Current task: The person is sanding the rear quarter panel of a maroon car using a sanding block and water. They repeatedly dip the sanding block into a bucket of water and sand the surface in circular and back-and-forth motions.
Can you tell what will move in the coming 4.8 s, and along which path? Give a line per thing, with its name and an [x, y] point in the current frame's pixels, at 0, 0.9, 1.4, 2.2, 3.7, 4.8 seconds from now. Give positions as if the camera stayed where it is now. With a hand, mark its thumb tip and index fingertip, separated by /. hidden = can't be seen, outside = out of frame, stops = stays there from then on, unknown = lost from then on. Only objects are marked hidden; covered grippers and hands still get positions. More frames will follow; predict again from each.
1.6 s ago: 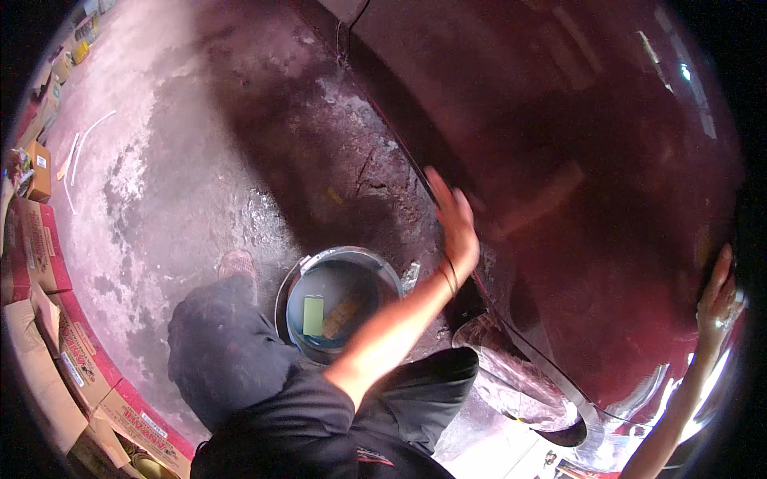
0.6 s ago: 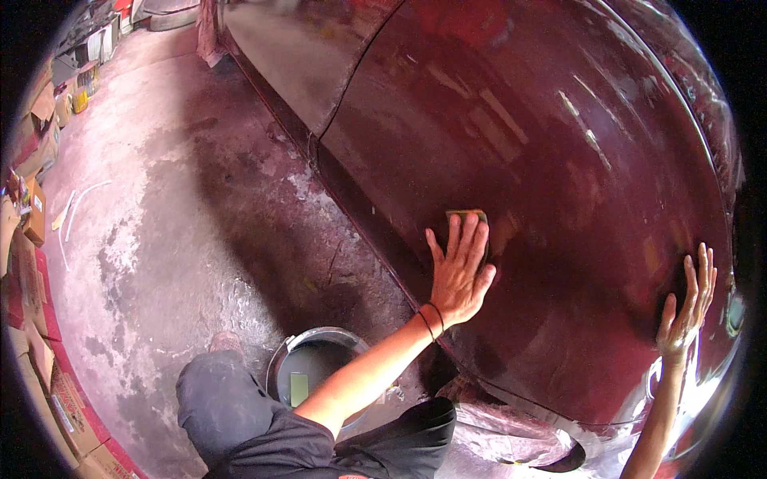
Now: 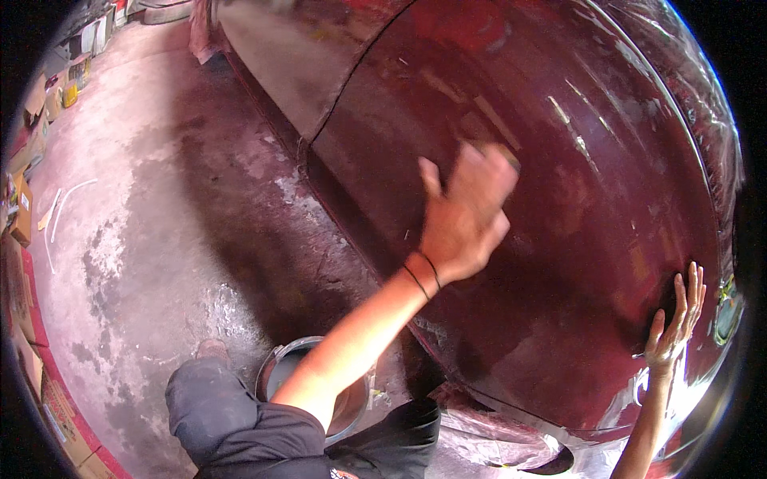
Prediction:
yellow and dark gray sanding pad: [497, 162] [473, 192] [459, 191] [377, 65] [332, 94] hidden
left hand: [493, 200]/[491, 148] [486, 222]/[477, 173] [480, 235]/[464, 186] [409, 90]/[385, 58] [367, 112]/[342, 95] [374, 186]/[347, 166]

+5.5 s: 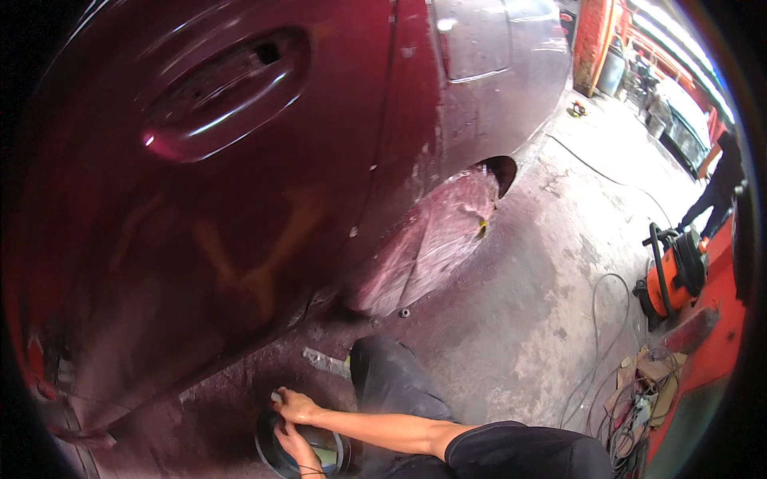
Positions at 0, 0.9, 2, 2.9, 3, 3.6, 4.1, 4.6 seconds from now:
yellow and dark gray sanding pad: [277, 398] hidden hidden [502, 270] [512, 238] [505, 76] [529, 84] [537, 92]
blue-gray water bucket: [304, 443] [337, 392] [486, 304] [495, 305] [488, 307] [503, 298] stops
left hand: [284, 418]/[280, 414] [389, 410]/[382, 385] [528, 322]/[514, 303] [479, 350]/[474, 343] [478, 349]/[474, 343] [494, 323]/[495, 310] [491, 310]/[491, 295] [464, 70]/[480, 40]
right hand: [272, 402]/[275, 389] [325, 407]/[326, 393] [471, 303]/[470, 300] [500, 265]/[491, 266] [523, 225]/[511, 229] [481, 95]/[502, 74] [512, 98]/[527, 82] [522, 100]/[535, 91]

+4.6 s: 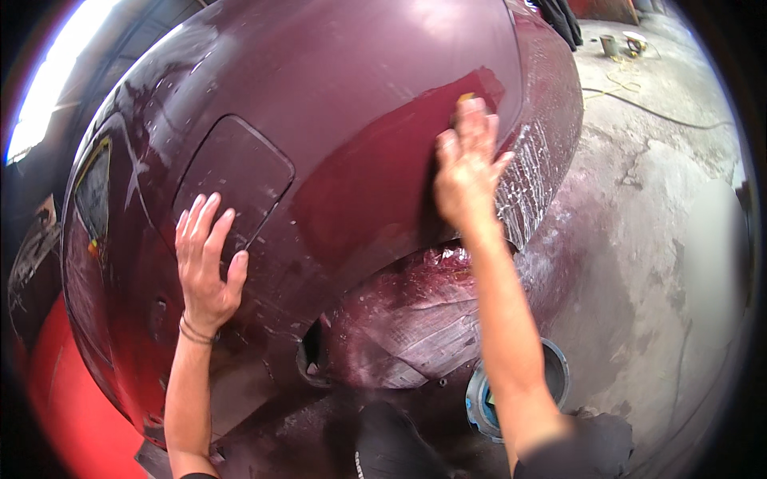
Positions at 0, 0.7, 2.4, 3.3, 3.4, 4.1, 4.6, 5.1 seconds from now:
yellow and dark gray sanding pad: [467, 105] [358, 114] [300, 45] [526, 353] [530, 275] [286, 46] [255, 89] [292, 95]
left hand: [235, 251]/[228, 210] [263, 254]/[249, 212] [262, 255]/[236, 211] [264, 249]/[240, 208] [263, 246]/[240, 208] [240, 262]/[218, 223] [234, 264]/[214, 227] [230, 264]/[209, 227]
right hand: [445, 139]/[467, 104] [358, 166]/[358, 118] [311, 68]/[304, 31] [524, 353]/[526, 351] [524, 279]/[522, 267] [292, 68]/[285, 33] [278, 110]/[263, 75] [307, 130]/[290, 83]

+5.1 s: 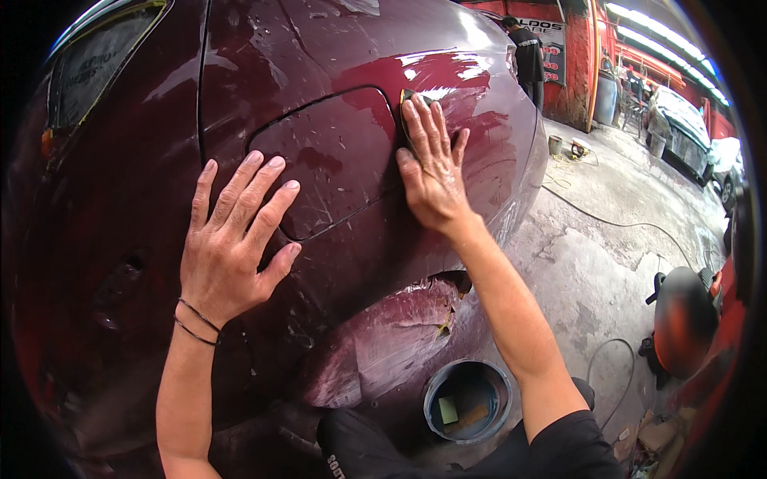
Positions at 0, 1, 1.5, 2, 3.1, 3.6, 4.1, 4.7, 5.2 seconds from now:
yellow and dark gray sanding pad: [415, 104] [406, 107] [420, 95] [419, 144] [489, 136] [526, 165] [521, 175] [443, 233] [379, 287]
left hand: [289, 239]/[295, 183] [302, 235]/[303, 179] [284, 238]/[283, 183] [283, 238]/[286, 182] [287, 236]/[289, 178] [286, 233]/[290, 176] [282, 236]/[284, 171] [285, 233]/[289, 170] [285, 221]/[299, 171]
right hand: [409, 140]/[418, 93] [405, 154]/[409, 103] [410, 131]/[425, 94] [415, 181]/[428, 137] [470, 168]/[483, 141] [504, 176]/[521, 165] [505, 189]/[518, 176] [426, 254]/[454, 224] [363, 309]/[385, 272]

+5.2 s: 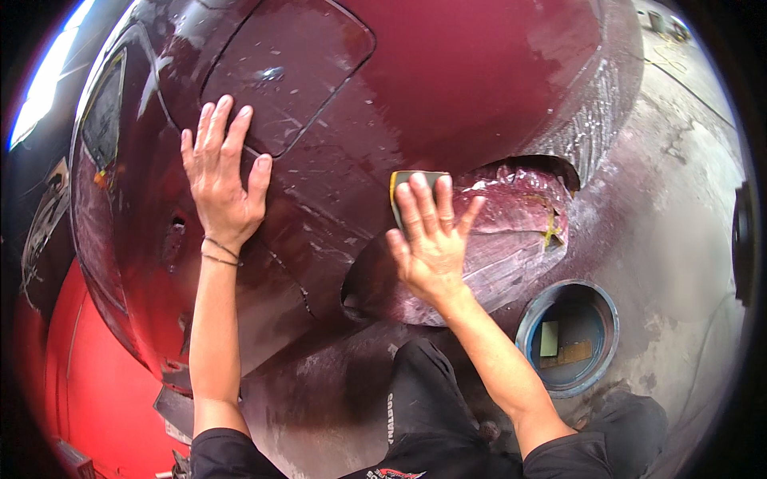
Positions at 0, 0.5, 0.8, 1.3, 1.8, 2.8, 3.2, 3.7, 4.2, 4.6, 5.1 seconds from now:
yellow and dark gray sanding pad: [415, 190] [375, 222] [448, 110] [441, 89] [452, 77] [513, 85] [512, 93] [569, 211] [571, 235] [552, 255] hidden
left hand: [261, 152]/[247, 106] [257, 152]/[244, 108] [248, 153]/[243, 112] [244, 158]/[243, 119] [242, 154]/[209, 117] [232, 158]/[203, 119] [226, 161]/[197, 121] [550, 274]/[539, 227] [564, 346]/[561, 337] [552, 337]/[547, 339] [481, 120]/[513, 77]
right hand: [404, 219]/[415, 171] [381, 251]/[371, 215] [434, 166]/[442, 117] [433, 146]/[437, 92] [446, 123]/[460, 70] [503, 117]/[522, 78] [499, 122]/[522, 82] [576, 203]/[575, 208] [574, 238]/[575, 238] [547, 255]/[546, 253] [540, 277]/[541, 274]

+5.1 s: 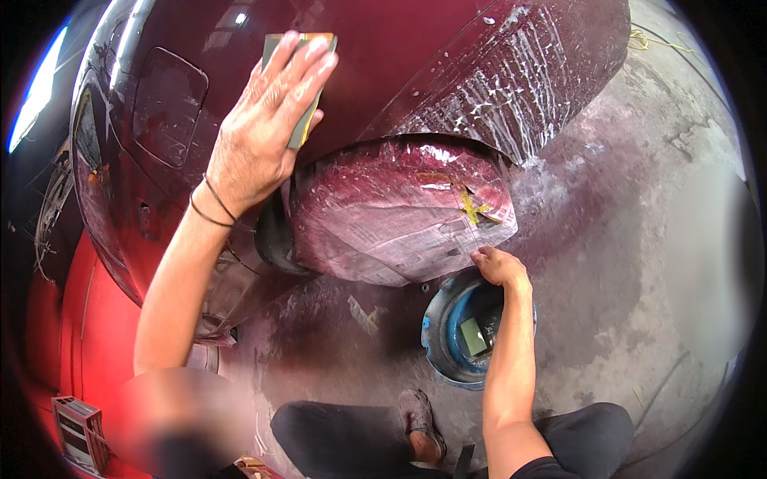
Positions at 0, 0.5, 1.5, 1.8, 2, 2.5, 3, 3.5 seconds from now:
gray-green rectangular sanding block: [296, 86] [376, 95] [351, 93] [296, 110] [345, 85] [415, 40] [453, 10] outside
left hand: [307, 116]/[332, 66] [376, 133]/[400, 89] [352, 126]/[378, 81] [311, 134]/[332, 87] [355, 115]/[379, 67] [431, 71]/[452, 24] [462, 41]/outside [427, 25]/outside
right hand: [474, 255]/[483, 250] [494, 256]/[501, 249] [488, 244]/[496, 238] [485, 244]/[492, 238] [478, 248]/[486, 243] [478, 248]/[485, 244] [475, 249]/[481, 243] [472, 249]/[478, 242]

